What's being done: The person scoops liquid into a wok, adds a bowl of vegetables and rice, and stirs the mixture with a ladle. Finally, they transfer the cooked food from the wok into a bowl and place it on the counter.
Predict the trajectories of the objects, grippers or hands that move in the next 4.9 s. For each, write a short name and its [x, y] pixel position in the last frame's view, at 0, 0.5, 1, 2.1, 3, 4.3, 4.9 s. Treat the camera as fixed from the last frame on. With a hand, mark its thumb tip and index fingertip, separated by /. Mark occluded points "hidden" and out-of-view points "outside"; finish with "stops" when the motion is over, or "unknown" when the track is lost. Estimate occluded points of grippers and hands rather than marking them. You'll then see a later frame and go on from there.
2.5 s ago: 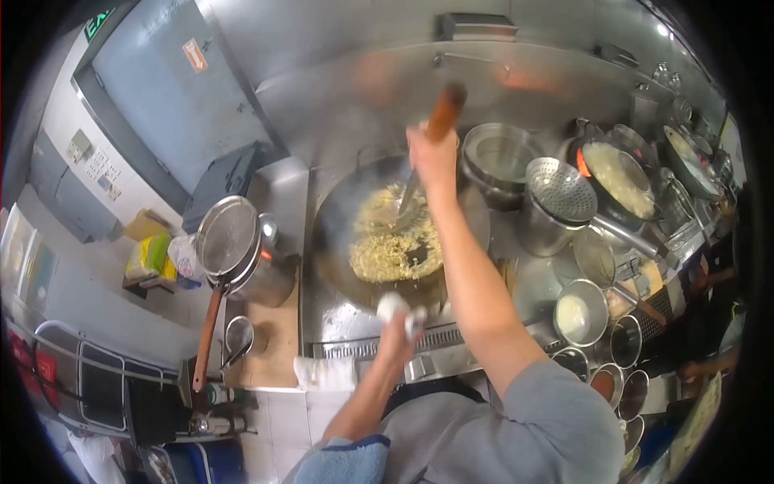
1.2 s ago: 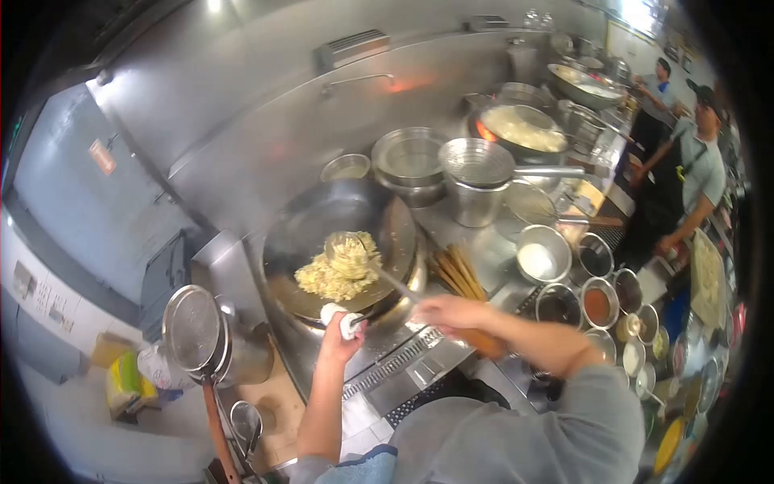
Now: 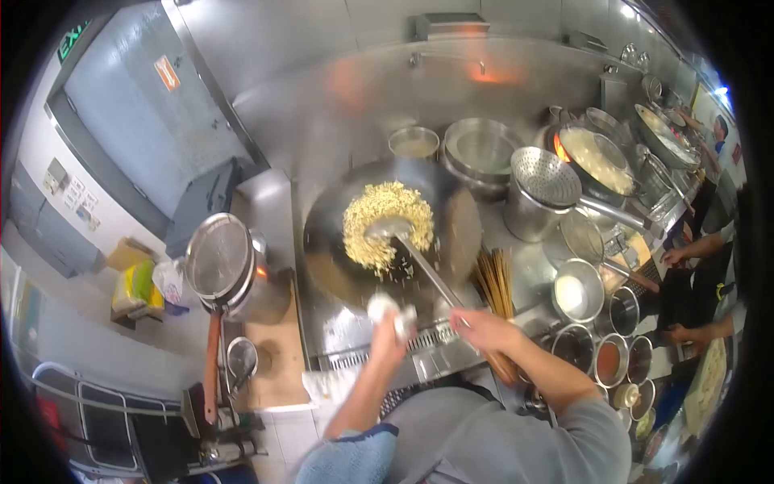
large black wok: [392, 235] [387, 234] [387, 256] [368, 231] [383, 236] [384, 251] [396, 259]
metal ladle with wooden handle: [438, 283] [451, 288] [449, 257] [408, 266] [433, 275] [452, 309] [395, 341]
small white cloth: [392, 315] [381, 309] [396, 339] [380, 291] [391, 308] [362, 323] [350, 324]
left hand: [394, 319]/[392, 308] [387, 311]/[389, 308] [398, 321]/[397, 312] [385, 282]/[395, 286] [393, 304]/[394, 299] [369, 320]/[374, 317] [355, 320]/[362, 320]
right hand: [468, 330]/[467, 329] [481, 337]/[481, 338] [473, 300]/[472, 299] [431, 305]/[435, 299] [457, 321]/[458, 320] [460, 371]/[470, 338] [407, 350]/[404, 359]

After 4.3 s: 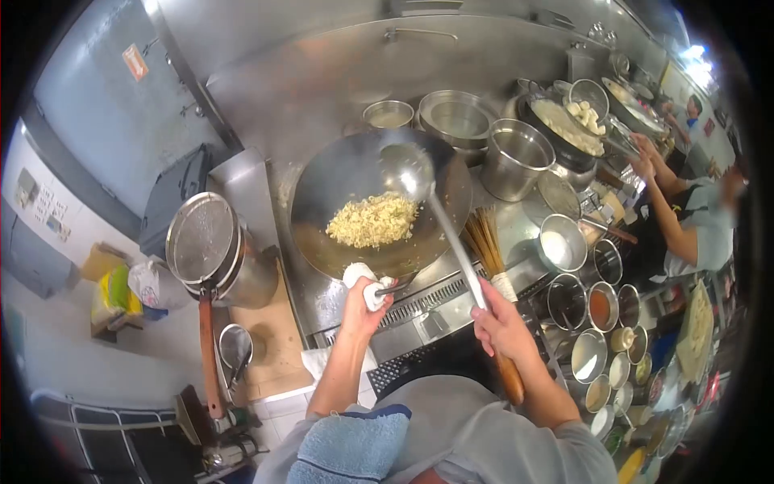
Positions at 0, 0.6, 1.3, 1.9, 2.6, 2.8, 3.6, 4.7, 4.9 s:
large black wok: [381, 208] [394, 214] [404, 212] [441, 332] outside outside outside outside outside
metal ladle with wooden handle: [460, 254] [412, 289] [459, 268] [456, 462] outside hidden outside outside outside
small white cloth: [365, 284] [353, 287] [392, 305] [337, 384] outside outside outside outside outside
left hand: [372, 280]/[376, 276] [358, 281]/[365, 281] [402, 301]/[404, 300] [346, 385]/[351, 385] outside outside outside outside outside
right hand: [477, 314]/[479, 283] [426, 296]/[424, 306] [476, 296]/[464, 278] outside/[445, 461] outside outside outside outside outside

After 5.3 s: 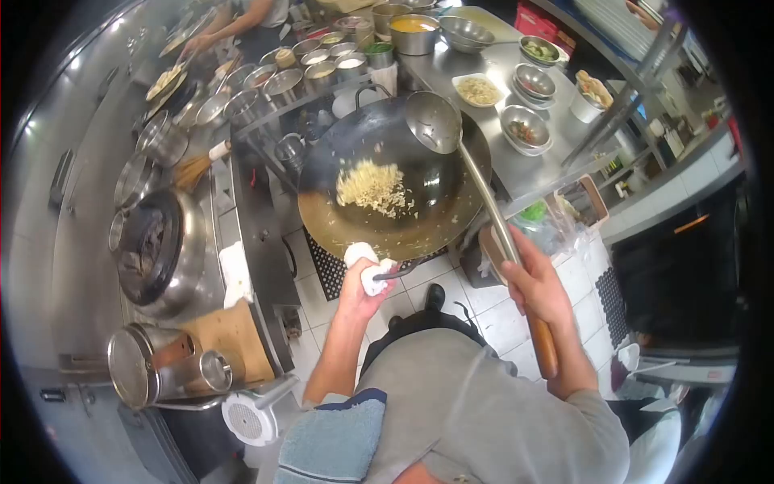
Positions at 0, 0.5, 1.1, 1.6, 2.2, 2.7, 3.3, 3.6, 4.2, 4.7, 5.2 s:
large black wok: [394, 179] [376, 207] [385, 217] [390, 200] [374, 239] [376, 208] [208, 146] [158, 173] [175, 151] stops
metal ladle with wooden handle: [493, 215] [429, 248] [480, 210] [478, 226] [438, 239] [484, 201] [522, 107] [498, 107] [484, 118] [474, 125] [494, 118]
small white cloth: [369, 267] [369, 287] [373, 300] [368, 271] [377, 286] [352, 274] [217, 262] [218, 242] [220, 211] [223, 192] [275, 172]
left hand: [376, 269]/[381, 263] [375, 286]/[373, 280] [379, 276]/[384, 276] [372, 251]/[375, 250] [383, 285]/[381, 280] [352, 264]/[356, 265] [209, 253]/[216, 249] [163, 257]/[169, 252] unknown
right hand: [508, 269]/[510, 232] [451, 266]/[443, 257] [508, 253]/[493, 231] [499, 253]/[485, 232] [442, 245]/[435, 240] [515, 228]/[501, 214] [524, 126]/[528, 114] [491, 127]/[506, 119] unknown

